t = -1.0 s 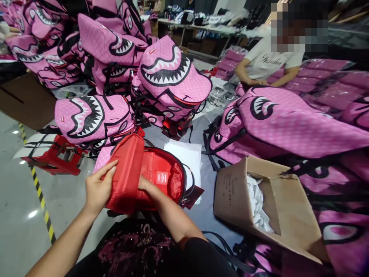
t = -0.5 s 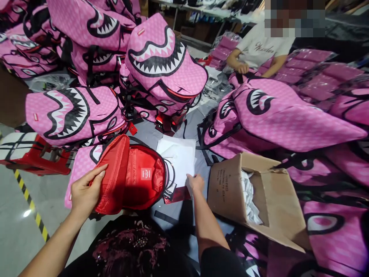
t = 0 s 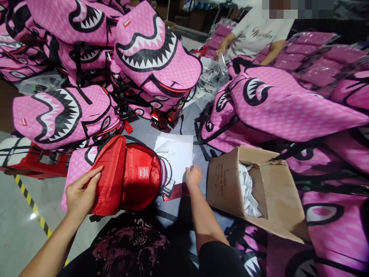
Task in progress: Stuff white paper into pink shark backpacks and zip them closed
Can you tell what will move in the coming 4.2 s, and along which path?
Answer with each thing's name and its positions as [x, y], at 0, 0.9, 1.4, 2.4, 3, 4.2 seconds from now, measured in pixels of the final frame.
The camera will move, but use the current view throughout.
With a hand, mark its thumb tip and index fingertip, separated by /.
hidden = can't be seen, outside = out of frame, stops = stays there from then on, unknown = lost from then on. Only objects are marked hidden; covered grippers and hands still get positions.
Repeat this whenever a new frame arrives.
pink shark backpack with red lining: [115, 177] [115, 180] [114, 180] [103, 186] [82, 188] hidden
thin white paper sheet: [175, 158] [175, 159] [175, 160] [175, 165] [145, 177] [140, 180]
left hand: [99, 173]/[100, 168] [100, 176]/[103, 171] [103, 173]/[110, 157] [97, 169]/[103, 157] [88, 173]/[98, 157] unknown

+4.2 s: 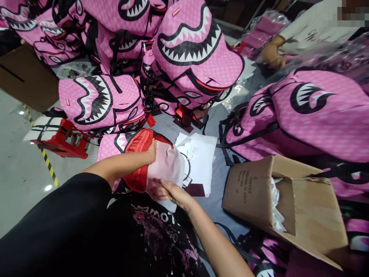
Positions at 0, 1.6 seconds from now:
right hand: [159, 176]/[153, 180] [155, 165]/[152, 156]

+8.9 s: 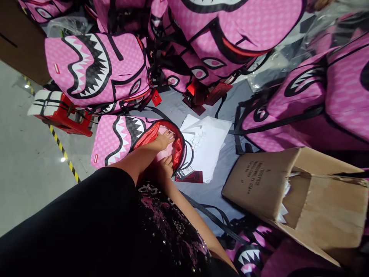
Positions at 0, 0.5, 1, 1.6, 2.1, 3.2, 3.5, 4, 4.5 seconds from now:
pink shark backpack with red lining: [138, 146] [140, 146] [143, 155] [139, 151] [142, 148] [137, 144] stops
left hand: [165, 149]/[175, 140] [167, 150]/[176, 141] [195, 157]/[195, 146] [155, 181]/[159, 170] [116, 149]/[97, 135] [111, 152]/[105, 135] stops
right hand: [163, 164]/[165, 157] [164, 170]/[163, 170] [164, 165]/[163, 162] [176, 167]/[173, 159] [155, 184]/[158, 174] [154, 170]/[159, 169] [154, 168]/[163, 166] [157, 171]/[158, 172] [144, 179]/[146, 178]

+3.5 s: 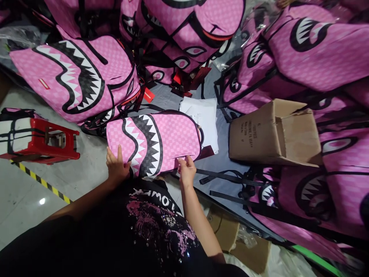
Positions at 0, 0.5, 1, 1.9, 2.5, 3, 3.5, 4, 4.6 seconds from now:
pink shark backpack with red lining: [154, 143] [155, 145] [160, 143] [162, 145] [174, 148] [162, 145] [154, 137] [148, 128] [159, 124]
left hand: [129, 162]/[118, 147] [129, 162]/[119, 147] [130, 161]/[119, 146] [124, 157]/[116, 143] [216, 179]/[217, 143] [109, 138]/[118, 128] [137, 99]/[119, 125] [143, 75]/[141, 97] [141, 65]/[145, 93]
right hand: [180, 158]/[183, 156] [181, 161]/[181, 162] [174, 173]/[172, 172] [219, 146]/[214, 147] [268, 112]/[267, 125] unknown

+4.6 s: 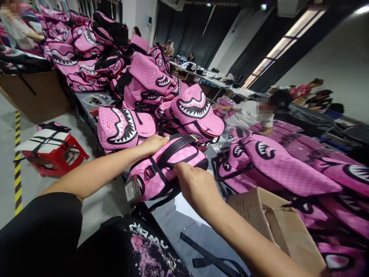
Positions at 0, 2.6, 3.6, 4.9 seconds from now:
pink shark backpack with red lining: [167, 169] hidden [289, 142] [289, 142]
pink shark backpack with red lining: [125, 127] [125, 127] [128, 127] [159, 189]
left hand: [171, 136]/[167, 147] [225, 132]/[225, 122] [145, 131]/[143, 130] [185, 221]/[174, 193]

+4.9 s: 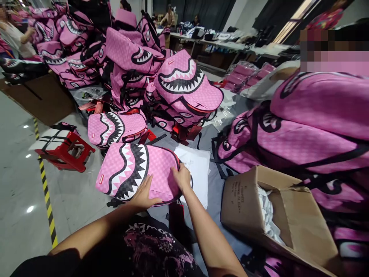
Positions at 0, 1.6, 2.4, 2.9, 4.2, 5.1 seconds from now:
pink shark backpack with red lining: [140, 172] [166, 166] [143, 164] [139, 158] [143, 156] [138, 159]
left hand: [161, 200]/[154, 175] [158, 156]/[157, 150] [117, 152]/[118, 144] [126, 150]/[125, 143] [132, 152]/[133, 145] [136, 147]/[138, 143]
right hand: [173, 166]/[175, 164] [255, 204]/[258, 205] unknown

